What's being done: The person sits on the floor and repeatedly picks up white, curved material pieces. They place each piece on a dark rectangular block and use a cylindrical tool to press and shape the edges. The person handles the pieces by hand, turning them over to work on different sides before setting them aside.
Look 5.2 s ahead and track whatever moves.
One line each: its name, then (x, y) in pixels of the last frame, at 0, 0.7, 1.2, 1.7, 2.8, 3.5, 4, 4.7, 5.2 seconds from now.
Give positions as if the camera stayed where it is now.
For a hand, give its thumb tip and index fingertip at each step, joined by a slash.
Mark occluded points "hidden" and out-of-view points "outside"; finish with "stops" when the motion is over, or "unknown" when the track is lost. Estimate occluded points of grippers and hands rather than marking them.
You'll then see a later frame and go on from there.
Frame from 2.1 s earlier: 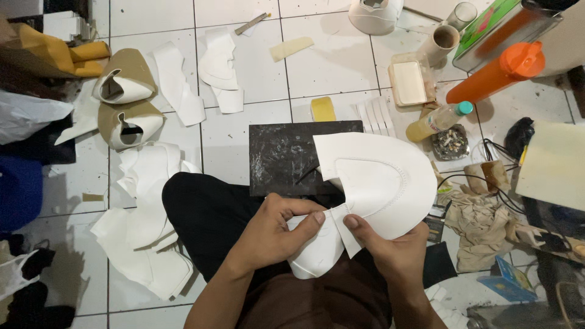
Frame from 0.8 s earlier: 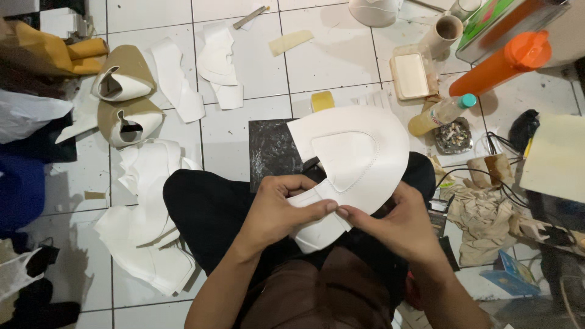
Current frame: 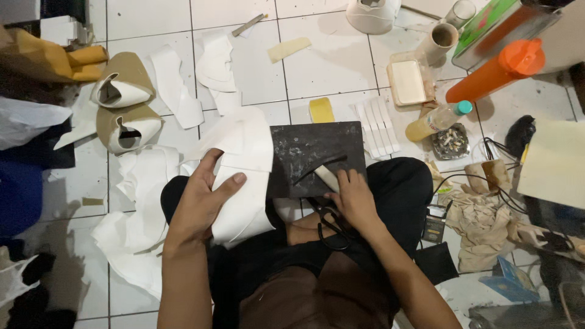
white curved shoe upper: (239, 174) (319, 148) (313, 147) (312, 130) (311, 157) (327, 178) (320, 234) (337, 226) (330, 215)
hammer with pale handle: (327, 177) (362, 168) (337, 158) (315, 148) (364, 167) (342, 185) stops
left hand: (236, 173)/(229, 152) (318, 168)/(312, 157) (316, 169)/(307, 159) (317, 169)/(305, 161) (310, 159)/(304, 158) (306, 209)/(319, 202) (278, 169)/(248, 139) (309, 210)/(320, 202) (299, 181)/(301, 158)
right hand: (331, 195)/(338, 175) (365, 173)/(359, 176) (336, 163)/(337, 167) (322, 156)/(323, 166) (365, 176)/(362, 174) (344, 183)/(355, 126) (346, 234)/(328, 217) (341, 209)/(335, 206) (342, 215)/(339, 205)

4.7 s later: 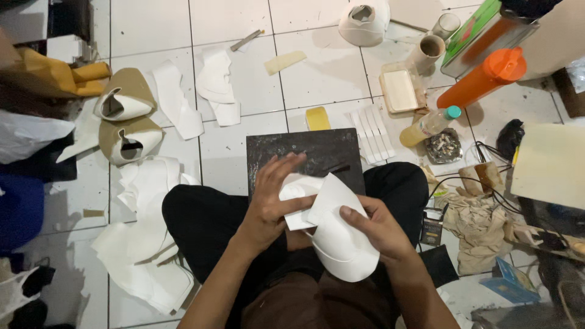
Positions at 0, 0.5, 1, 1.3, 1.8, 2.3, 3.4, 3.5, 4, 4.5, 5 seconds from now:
white curved shoe upper: (336, 227) (329, 216) (330, 210) (331, 213) (332, 215) (329, 209) (312, 203) (294, 210) (264, 161) stops
hammer with pale handle: (339, 170) (339, 170) (339, 170) (339, 170) (339, 170) (339, 170) (339, 170) (339, 170) (327, 186) (285, 149) (269, 149)
left hand: (309, 210)/(320, 203) (299, 183)/(301, 162) (314, 211)/(332, 181) (314, 214)/(333, 185) (323, 225)/(333, 188) (318, 224)/(331, 190) (317, 219)/(313, 178) (294, 206)/(293, 174) (269, 156)/(273, 132) (276, 167)/(263, 138) (274, 171)/(261, 139)
right hand: (340, 210)/(335, 208) (341, 216)/(338, 207) (349, 238)/(351, 218) (348, 238)/(348, 223) (345, 239)/(343, 223) (352, 234)/(346, 230) (326, 220)/(334, 219) (313, 218)/(317, 207) (328, 203)/(344, 187) (293, 159)/(296, 160) (280, 160)/(287, 165)

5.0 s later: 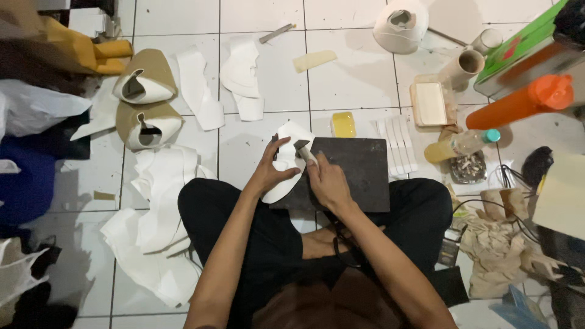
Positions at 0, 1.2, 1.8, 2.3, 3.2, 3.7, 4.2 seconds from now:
white curved shoe upper: (289, 159) (284, 155) (326, 183) (409, 3) (397, 35) stops
hammer with pale handle: (306, 154) (359, 190) (365, 199) stops
white U-shaped shoe vamp piece: (242, 79) (242, 79) (242, 79) (242, 79) (242, 79) (242, 79) (236, 62)
left hand: (301, 173)/(290, 138) (287, 119)/(283, 115) (339, 140)/(347, 138) (188, 178)/(185, 171) (203, 187)/(201, 176) (214, 147)/(211, 140) (257, 91)/(249, 85)
right hand: (310, 162)/(315, 167) (356, 200)/(364, 190) (363, 165)/(360, 141) outside (387, 56)/(396, 35) (392, 215)/(396, 210) (432, 217)/(433, 212)

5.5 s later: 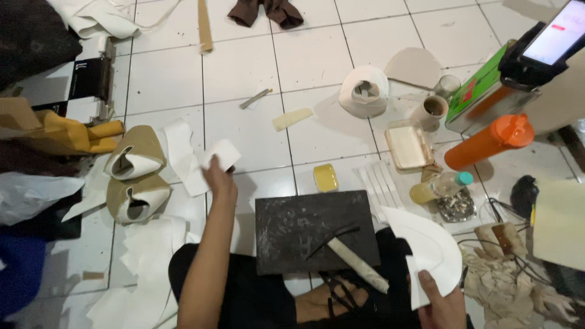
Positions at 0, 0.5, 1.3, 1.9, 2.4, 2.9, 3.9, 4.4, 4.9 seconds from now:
white U-shaped shoe vamp piece: (428, 251) (435, 261) (388, 281) (410, 308) (415, 304) (421, 307) (390, 303) (372, 282) (318, 263)
long white wavy shoe side piece: (219, 157) (264, 266) outside outside outside outside outside outside (297, 319)
left hand: (217, 159)/(209, 158) (335, 271)/(341, 271) (334, 324)/(337, 321) outside outside outside outside (353, 324)/(346, 324) (291, 295)/(283, 267)
right hand: (422, 272)/(431, 255) (433, 279)/(437, 256) (367, 313)/(380, 281) outside/(398, 309) outside/(396, 315) outside/(399, 313) outside/(373, 295) outside/(372, 290) (333, 293)/(337, 265)

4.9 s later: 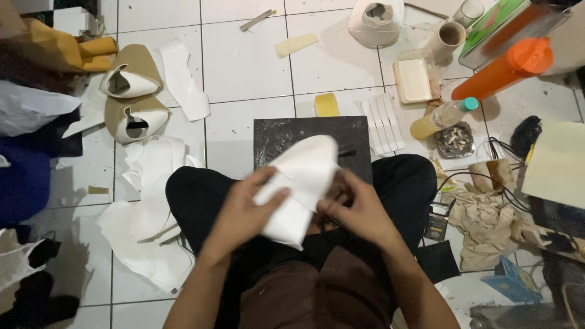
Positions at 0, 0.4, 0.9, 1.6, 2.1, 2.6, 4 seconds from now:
hammer with pale handle: (346, 154) (339, 170) (407, 170) (347, 156) (335, 149) (319, 147) (363, 196)
white U-shaped shoe vamp piece: (309, 166) (255, 127) (313, 128) (310, 122) (311, 121) (313, 124) (318, 260)
long white wavy shoe side piece: (286, 218) (256, 216) (305, 199) (314, 182) (315, 182) (310, 191) (266, 225)
left hand: (282, 192)/(276, 171) (260, 154)/(254, 128) (317, 164)/(301, 145) (319, 166)/(312, 159) (319, 167)/(307, 160) (319, 166)/(304, 158) (267, 178)/(224, 162)
right hand: (322, 197)/(328, 175) (338, 179)/(349, 165) (392, 175)/(400, 170) (349, 165)/(351, 172) (338, 160)/(343, 168) (322, 151)/(328, 157) (312, 249)/(312, 242)

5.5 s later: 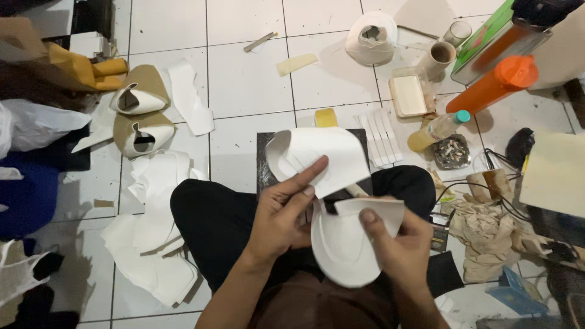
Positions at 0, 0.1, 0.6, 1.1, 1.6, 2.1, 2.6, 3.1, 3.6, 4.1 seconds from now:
hammer with pale handle: (356, 191) (356, 191) (356, 191) (356, 191) (356, 191) (356, 191) (356, 191) (356, 191) (340, 174) (280, 136)
white U-shaped shoe vamp piece: (349, 242) (346, 248) (346, 254) (346, 254) (336, 256) (329, 257) (321, 251) (284, 222) (275, 167) (264, 168)
long white wavy shoe side piece: (320, 157) (337, 167) (341, 172) (339, 172) (337, 172) (334, 172) (332, 171) (296, 169) (280, 130) (276, 132)
left hand: (314, 189)/(324, 164) (322, 197)/(335, 172) (323, 213)/(343, 189) (334, 227)/(344, 190) (327, 223)/(341, 187) (333, 222)/(334, 189) (337, 219)/(333, 188) (279, 191)/(271, 155) (281, 156)/(282, 131) (281, 162)/(272, 133)
right hand: (365, 212)/(363, 206) (359, 219)/(359, 214) (359, 230)/(361, 226) (356, 229)/(358, 219) (365, 228)/(366, 225) (363, 230)/(366, 232) (356, 226)/(356, 210) (325, 206)/(323, 193) (343, 193)/(357, 182) (303, 157)/(301, 163)

